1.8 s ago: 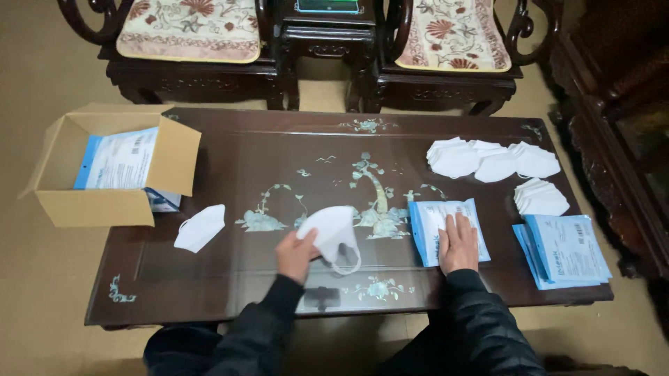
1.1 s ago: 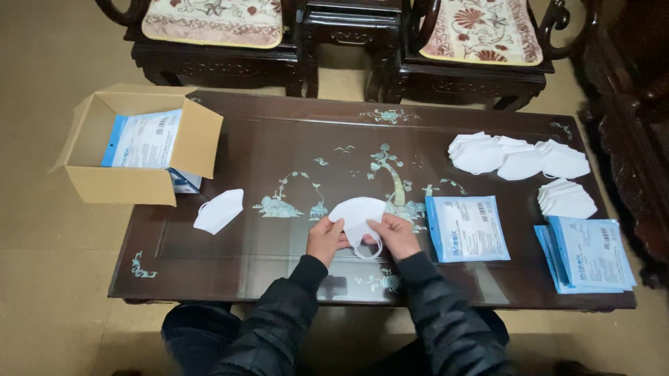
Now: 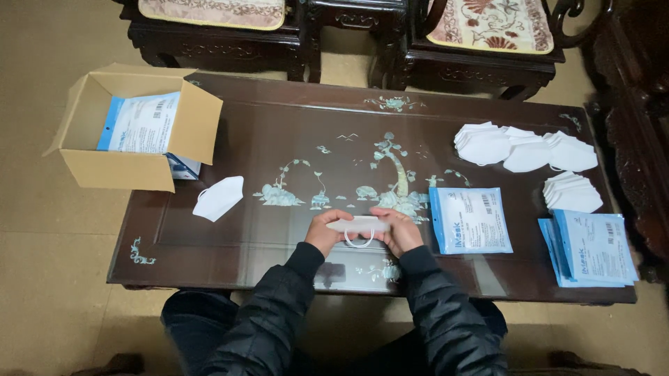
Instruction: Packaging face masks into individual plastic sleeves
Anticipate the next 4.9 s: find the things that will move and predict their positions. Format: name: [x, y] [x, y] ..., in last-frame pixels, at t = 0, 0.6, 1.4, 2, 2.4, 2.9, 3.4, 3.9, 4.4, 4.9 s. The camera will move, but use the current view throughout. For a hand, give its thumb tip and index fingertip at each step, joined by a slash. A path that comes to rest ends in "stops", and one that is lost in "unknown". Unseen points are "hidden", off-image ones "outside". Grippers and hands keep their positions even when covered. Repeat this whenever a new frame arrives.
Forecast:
white folded face mask: [359, 225] [353, 212] [358, 216] [371, 222] [344, 220] hidden hidden hidden hidden hidden
blue and white plastic sleeve: [470, 220] [470, 220] [470, 218] [410, 214] [377, 218] [375, 218] [374, 217] [374, 219] [376, 221] [467, 221]
left hand: [350, 227]/[351, 217] [352, 212]/[349, 211] [354, 215]/[349, 213] [367, 220]/[365, 218] [343, 214]/[345, 214] [372, 220]/[360, 221] [366, 218]/[358, 225] [367, 215]/[352, 213] [333, 214]/[329, 209] [327, 214]/[328, 206]
right hand: [375, 215]/[369, 209] [373, 209]/[380, 204] [439, 223]/[451, 220] [395, 221]/[398, 224] [367, 224]/[375, 214] [373, 223]/[387, 199] [371, 224]/[381, 199] [370, 226]/[377, 201] [367, 227]/[377, 203] [460, 221]/[473, 207]

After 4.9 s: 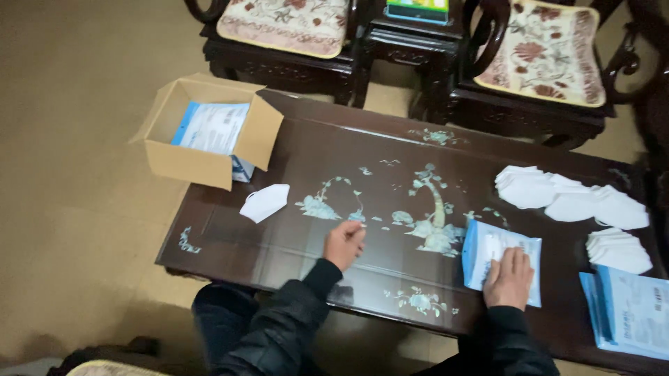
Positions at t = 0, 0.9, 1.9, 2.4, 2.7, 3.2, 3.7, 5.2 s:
white folded face mask: [266, 203] [334, 211] [387, 219] [388, 219] [382, 249] [378, 243] [381, 243] hidden
blue and white plastic sleeve: [503, 262] [502, 262] [502, 262] [502, 262] [502, 262] [502, 262] [502, 263] [399, 241]
left hand: [362, 233]/[363, 226] [321, 220]/[316, 213] [378, 223]/[378, 223] [381, 235]/[379, 230] [375, 246]/[379, 237] [380, 233]/[372, 232] [381, 235]/[375, 231] [402, 240]/[383, 237]
right hand: [495, 262]/[509, 249] [491, 263]/[504, 249] [390, 230]/[391, 233] [391, 236]/[392, 236] [395, 238]/[395, 235] [399, 237]/[407, 234] [464, 259]/[483, 255] [401, 248]/[419, 225]

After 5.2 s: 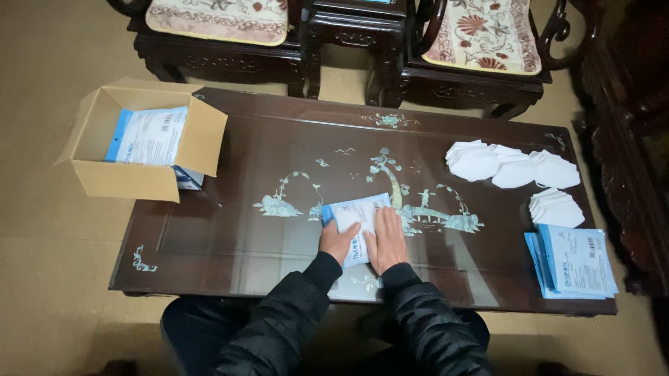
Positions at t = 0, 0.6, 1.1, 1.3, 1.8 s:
blue and white plastic sleeve: [361, 227] [361, 227] [359, 226] [359, 227] [333, 207]
left hand: [364, 225]/[347, 224] [363, 219]/[353, 220] [356, 218]/[345, 217] [347, 222]/[338, 228] [309, 209]/[306, 210]
right hand: [364, 233]/[378, 209] [363, 235]/[371, 211] [361, 233]/[367, 211] [358, 234]/[367, 211] [404, 235]/[419, 225]

